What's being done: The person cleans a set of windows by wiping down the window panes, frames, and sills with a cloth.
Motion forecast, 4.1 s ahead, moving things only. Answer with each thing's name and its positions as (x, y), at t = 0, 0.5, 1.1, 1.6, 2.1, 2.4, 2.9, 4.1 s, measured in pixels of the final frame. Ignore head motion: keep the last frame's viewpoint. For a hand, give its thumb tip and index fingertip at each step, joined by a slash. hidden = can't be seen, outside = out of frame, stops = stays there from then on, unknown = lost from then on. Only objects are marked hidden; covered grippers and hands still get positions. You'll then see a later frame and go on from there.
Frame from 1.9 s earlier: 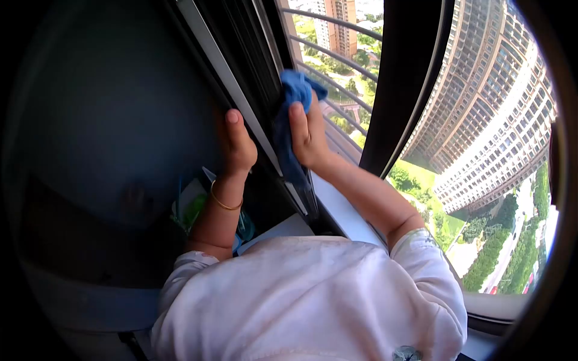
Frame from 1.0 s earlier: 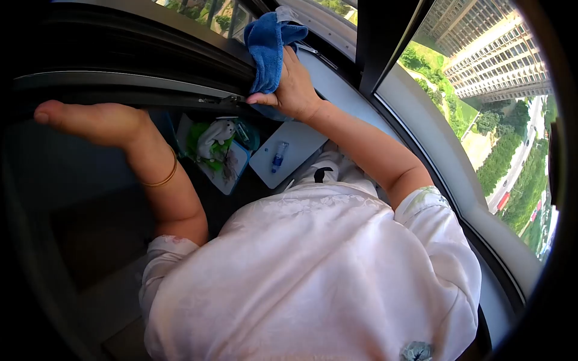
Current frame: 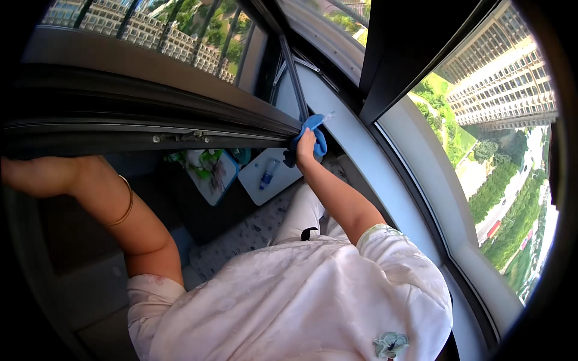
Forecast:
blue cleaning cloth: (311, 134) (231, 50) (274, 105) (264, 60) (188, 72) (246, 91) outside (317, 14)
dark-framed glass window sash: (163, 77) (147, 82) (141, 87) (145, 88) (136, 93) (125, 90) (117, 91) (106, 105)
right hand: (307, 128)/(306, 127) (235, 76)/(229, 71) (267, 98)/(266, 106) (254, 74)/(254, 74) (177, 99)/(184, 79) (235, 102)/(241, 96) (319, 14)/outside (320, 25)/(315, 12)

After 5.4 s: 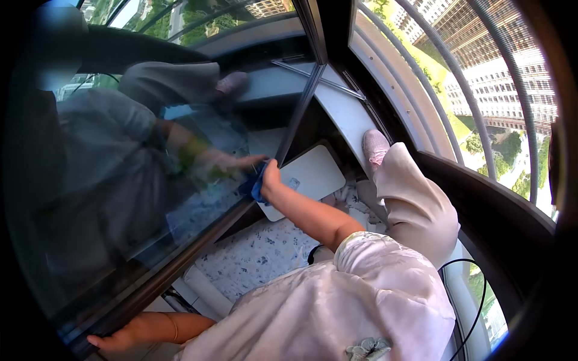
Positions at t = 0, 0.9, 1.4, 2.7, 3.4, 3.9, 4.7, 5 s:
blue cleaning cloth: (260, 183) (318, 30) (303, 27) (306, 31) outside hidden hidden hidden
dark-framed glass window sash: (158, 149) (141, 134) (137, 145) (93, 216) (65, 262) hidden hidden hidden
left hand: (86, 334)/(74, 318) (90, 336)/(77, 309) (91, 338)/(74, 312) (89, 337)/(75, 323) (88, 329)/(75, 320) (96, 348)/(75, 332) (101, 356)/(75, 330) (102, 358)/(77, 334)
right hand: (271, 157)/(263, 161) (295, 47)/(310, 27) (268, 44)/(293, 20) (279, 34)/(293, 28) (142, 15)/outside unknown

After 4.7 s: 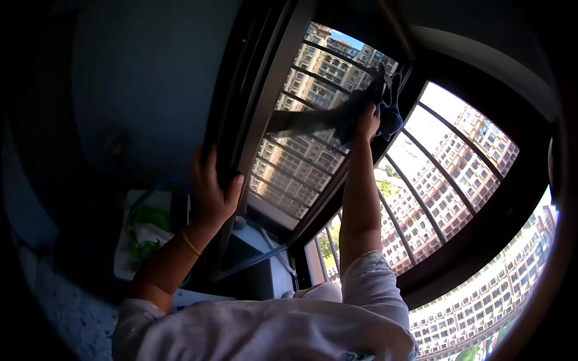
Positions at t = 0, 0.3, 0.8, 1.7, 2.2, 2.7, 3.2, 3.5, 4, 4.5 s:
blue cleaning cloth: (387, 113) (308, 145) (390, 23) (413, 80) (346, 163) (295, 118) (360, 135) (355, 70) (364, 70) (292, 194)
dark-framed glass window sash: (303, 135) (305, 125) (306, 124) (313, 113) (310, 123) (312, 126) (309, 127) (310, 123) (305, 130) (298, 145)
right hand: (369, 104)/(368, 104) (274, 162)/(287, 141) (342, 11)/(358, 8) (399, 69)/(404, 69) (360, 146)/(350, 147) (276, 126)/(286, 93) (358, 120)/(358, 122) (328, 73)/(338, 63) (344, 59)/(358, 53) (277, 193)/(291, 181)

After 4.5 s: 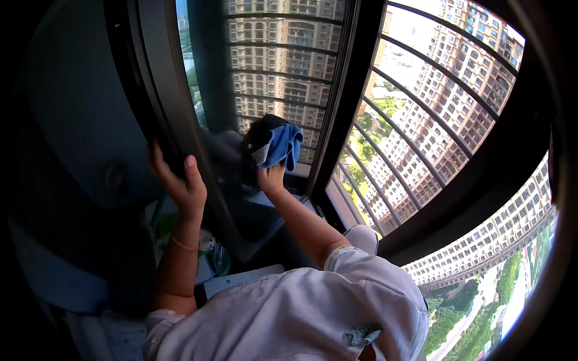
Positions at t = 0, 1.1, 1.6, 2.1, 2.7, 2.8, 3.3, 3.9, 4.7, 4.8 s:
blue cleaning cloth: (278, 147) (329, 95) (306, 158) (266, 105) (275, 194) (256, 202) (203, 48) hidden hidden hidden
dark-framed glass window sash: (248, 95) (248, 104) (246, 104) (243, 133) (240, 151) (233, 135) (229, 60) (228, 53) (238, 58) (237, 56)
left hand: (190, 158)/(155, 136) (183, 153)/(156, 134) (185, 154)/(156, 134) (182, 152)/(156, 133) (183, 148)/(156, 132) (185, 149)/(155, 132) (183, 152)/(151, 133) stops
right hand: (261, 153)/(272, 133) (310, 87)/(316, 88) (298, 146)/(299, 144) (234, 139)/(253, 108) (274, 174)/(262, 178) (264, 186)/(255, 191) (169, 89)/(186, 58) unknown

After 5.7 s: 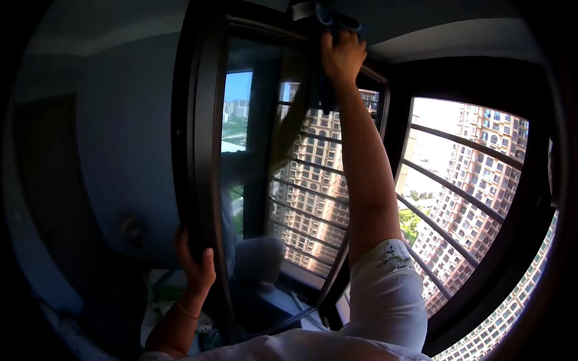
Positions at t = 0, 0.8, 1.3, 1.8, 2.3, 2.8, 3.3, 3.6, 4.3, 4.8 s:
blue cleaning cloth: (332, 27) (365, 55) (371, 66) (397, 96) (397, 93) (305, 18) (297, 24) (216, 205) (175, 189) (301, 78)
dark-framed glass window sash: (271, 176) (280, 172) (281, 171) (282, 169) (279, 169) (272, 177) (261, 196) (266, 191) (284, 199) (274, 185)
right hand: (325, 33)/(338, 29) (355, 53)/(365, 51) (352, 57)/(359, 57) (386, 69)/(388, 78) (384, 67)/(387, 73) (262, 20)/(275, 19) (240, 11)/(254, 9) (199, 222)/(195, 201) (181, 202)/(186, 185) (312, 35)/(325, 26)

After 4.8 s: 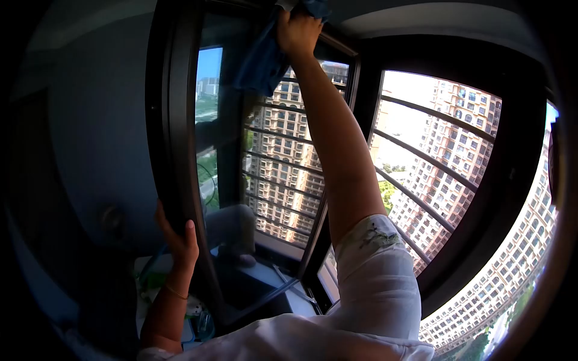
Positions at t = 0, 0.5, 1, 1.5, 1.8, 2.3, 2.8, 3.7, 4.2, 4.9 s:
blue cleaning cloth: (273, 50) (345, 128) (327, 83) (295, 91) (318, 155) (304, 254) (234, 180) (234, 178) (323, 198) (367, 91)
dark-framed glass window sash: (248, 153) (249, 151) (249, 156) (245, 161) (252, 167) (246, 180) (243, 185) (247, 178) (243, 187) (247, 157)
right hand: (285, 10)/(298, 1) (351, 112)/(349, 122) (308, 63)/(317, 73) (298, 70)/(305, 72) (321, 136)/(323, 145) (282, 216)/(282, 217) (203, 206)/(207, 180) (211, 196)/(224, 166) (316, 190)/(325, 193) (356, 80)/(357, 76)

